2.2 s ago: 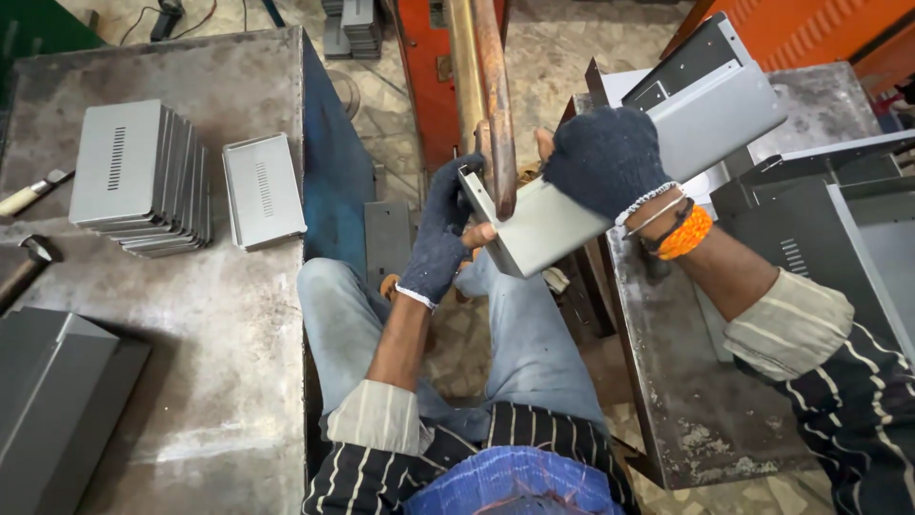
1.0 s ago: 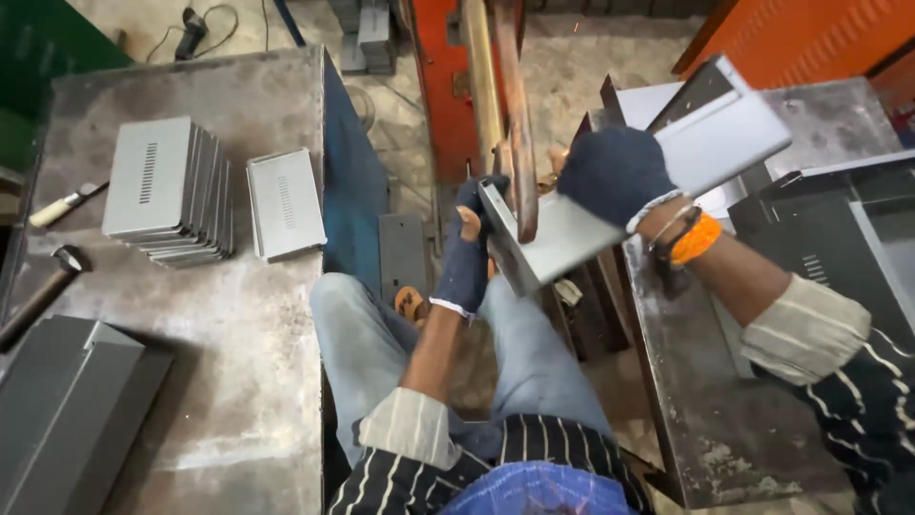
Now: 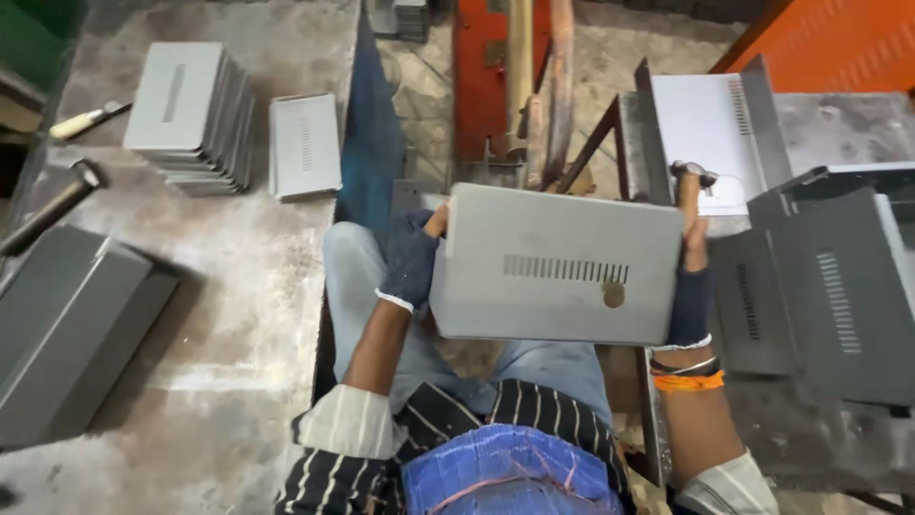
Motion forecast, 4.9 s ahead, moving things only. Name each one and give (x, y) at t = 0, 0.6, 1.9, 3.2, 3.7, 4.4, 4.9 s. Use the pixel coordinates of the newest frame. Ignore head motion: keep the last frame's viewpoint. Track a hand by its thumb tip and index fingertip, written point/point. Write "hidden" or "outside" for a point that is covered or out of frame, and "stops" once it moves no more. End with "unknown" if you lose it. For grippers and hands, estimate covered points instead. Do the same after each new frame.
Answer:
grey sheet-metal enclosure: (558, 265) (426, 71) (424, 59) (435, 115) (471, 254) outside outside
left hand: (464, 218)/(447, 229) (504, 120)/(486, 126) (516, 102)/(496, 99) (514, 137)/(496, 137) (542, 241)/(519, 246) outside (730, 395)/(690, 372)
right hand: (692, 225)/(662, 195) (533, 204)/(569, 131) (544, 162)/(571, 104) (564, 191)/(591, 141) (638, 256)/(611, 201) (689, 252)/(690, 273) (649, 275)/(660, 276)

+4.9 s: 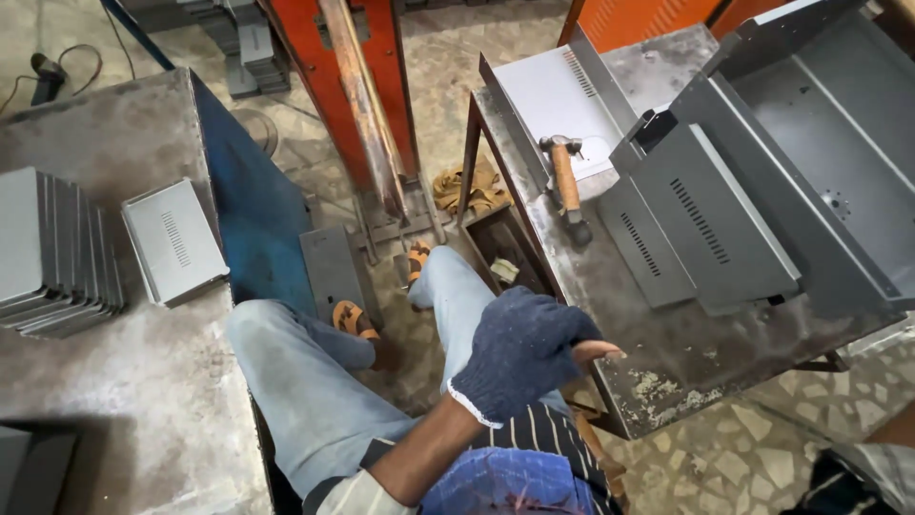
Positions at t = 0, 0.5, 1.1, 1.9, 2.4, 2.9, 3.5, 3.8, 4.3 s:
grey sheet-metal enclosure: hidden hidden hidden (121, 498) (43, 458) (329, 140) (495, 176) (452, 167) (460, 159)
grey folded sheet-metal chassis: (29, 472) (29, 472) outside outside (146, 504) stops
left hand: (617, 356)/(583, 345) (477, 313)/(476, 307) (29, 402)/outside (180, 429)/(131, 437) (194, 406)/(170, 389) (299, 337)/(263, 323) (457, 276)/(452, 256) (325, 243)/(325, 246) (230, 247)/(218, 248)
right hand: (532, 260)/(544, 257) (458, 326)/(459, 312) (285, 378)/(289, 362) (283, 386)/(290, 372) (242, 406)/(148, 363) (427, 270)/(439, 228) (492, 260)/(478, 248) (450, 262)/(440, 244) (452, 251)/(445, 241)

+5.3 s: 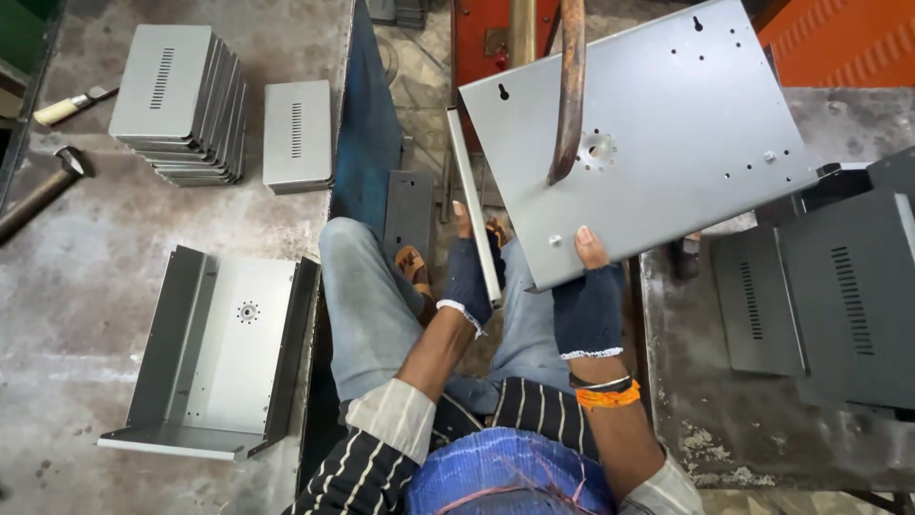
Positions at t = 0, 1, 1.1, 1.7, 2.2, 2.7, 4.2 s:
grey sheet-metal enclosure: (629, 143) (624, 144) (624, 144) (638, 119) (640, 92) (633, 91) (626, 121)
small vented metal panel: (473, 205) (490, 187) (491, 185) (514, 161) (513, 129) (509, 124) (605, 224)
left hand: (459, 212)/(487, 240) (503, 238)/(482, 187) (519, 233)/(477, 182) (557, 266)/(494, 161) (554, 231)/(492, 132) (548, 214)/(494, 117) (503, 171)/(516, 137)
right hand: (588, 244)/(583, 225) (590, 228)/(584, 212) (591, 226)/(585, 211) (606, 198)/(599, 181) (604, 164)/(595, 148) (596, 151)/(588, 139) (705, 168)/(682, 162)

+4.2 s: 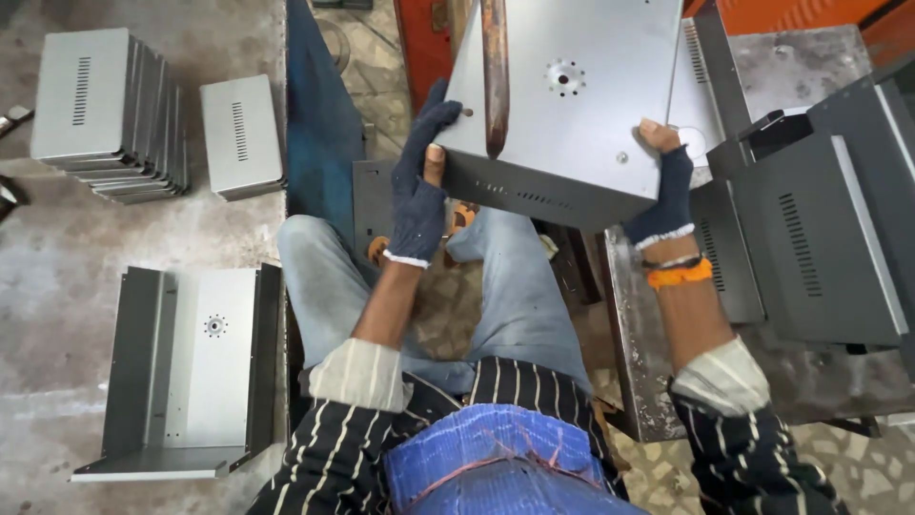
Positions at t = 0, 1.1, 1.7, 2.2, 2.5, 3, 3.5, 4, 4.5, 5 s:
grey sheet-metal enclosure: (565, 86) (577, 61) (580, 64) (555, 56) (517, 58) (450, 60) (451, 57) (519, 89) (516, 95) (504, 99)
small vented metal panel: (540, 196) (563, 176) (576, 180) (539, 178) (504, 177) (437, 173) (431, 169) (505, 191) (477, 218) (471, 216)
wooden-handled ball-peen hammer: (654, 146) (654, 146) (654, 146) (654, 146) (654, 146) (654, 146) (654, 146) (654, 146) (654, 146) (669, 113)
left hand: (442, 151)/(456, 114) (452, 139)/(464, 111) (483, 180)/(479, 133) (442, 164)/(431, 123) (404, 160)/(396, 126) (348, 154)/(364, 155) (351, 147)/(350, 139) (456, 181)/(444, 121) (449, 202)/(451, 138) (438, 198)/(463, 134)
right hand: (650, 127)/(629, 123) (666, 111)/(647, 104) (676, 101)/(648, 95) (644, 109)/(635, 110) (607, 110)/(603, 104) (545, 102)/(529, 98) (543, 102)/(525, 100) (582, 135)/(557, 133) (561, 141)/(554, 143) (650, 161)/(665, 158)

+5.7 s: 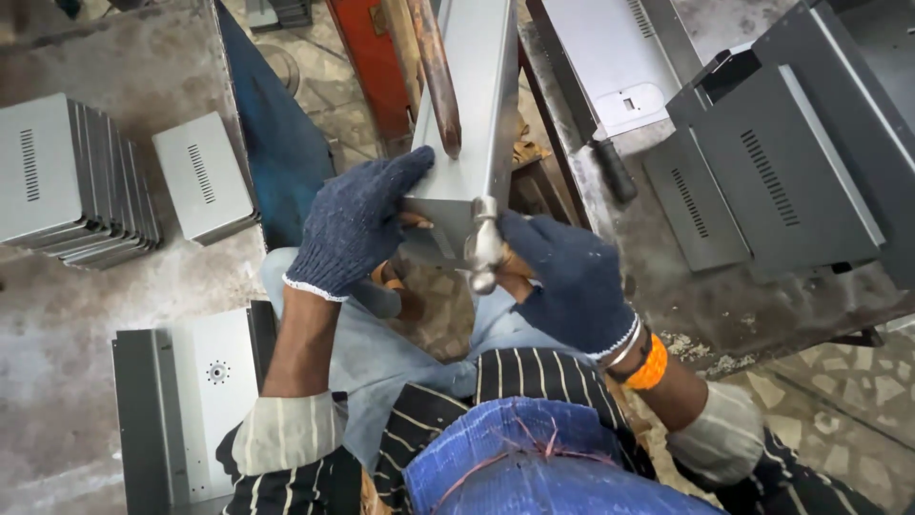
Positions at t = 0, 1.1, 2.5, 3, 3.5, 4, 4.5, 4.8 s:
grey sheet-metal enclosure: (465, 114) (473, 118) (545, 115) (569, 106) (571, 105) (575, 98) (569, 88) (576, 91)
small vented metal panel: (436, 233) (457, 236) (420, 175) (436, 168) (436, 171) (438, 167) (439, 162) (447, 178)
wooden-handled ball-peen hammer: (503, 265) (595, 198) hidden hidden hidden hidden hidden hidden
left hand: (415, 219)/(424, 157) (425, 221)/(420, 157) (429, 168)/(397, 98) (444, 169)/(418, 103) (447, 172)/(418, 111) (447, 162)/(415, 100) (444, 146)/(422, 93) (383, 142)/(434, 111)
right hand: (489, 275)/(493, 222) (570, 164)/(564, 164) (491, 70)/(531, 91) (502, 61)/(543, 82) (511, 74)/(544, 83) (506, 64)/(545, 85) (503, 50)/(536, 69) (506, 61)/(542, 84)

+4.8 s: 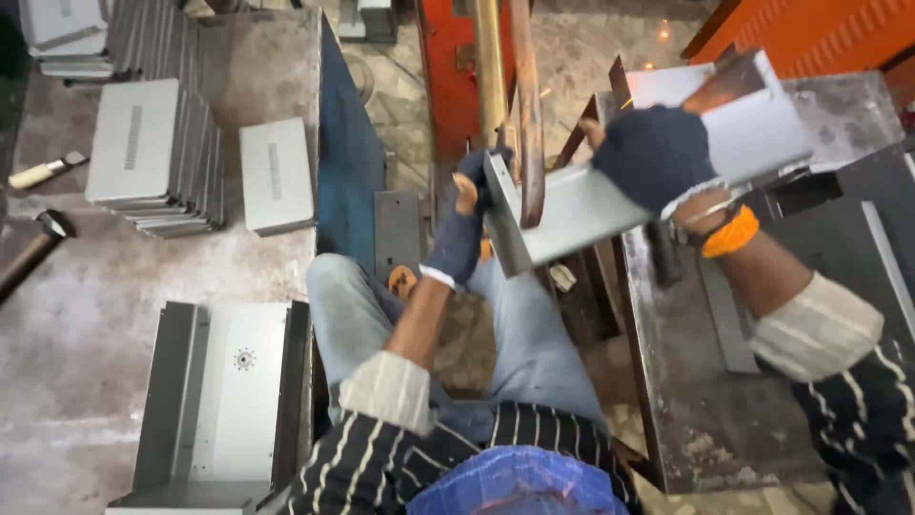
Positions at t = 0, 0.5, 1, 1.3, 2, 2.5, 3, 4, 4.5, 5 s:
grey sheet-metal enclosure: (646, 164) (620, 274) (483, 302) (387, 189) (386, 162) (391, 157) (391, 170) (411, 138) (405, 150) (407, 201)
small vented metal panel: (505, 222) (469, 300) (565, 310) (540, 239) (540, 204) (544, 195) (544, 207) (553, 187) (547, 191) (557, 236)
left hand: (452, 179)/(502, 156) (387, 232)/(429, 215) (461, 232)/(443, 264) (482, 172)/(461, 177) (471, 144)/(447, 145) (476, 132)/(451, 137) (476, 146)/(453, 156) (491, 125)/(473, 127) (483, 135)/(468, 135) (486, 176)/(463, 181)
right hand: (585, 127)/(614, 153) (575, 217)/(611, 244) (686, 265)/(630, 238) (535, 267)/(558, 184) (513, 239)/(546, 172) (514, 225)/(540, 168) (528, 237)/(543, 178) (560, 182)/(564, 151) (550, 199)/(554, 160) (558, 257)/(581, 189)

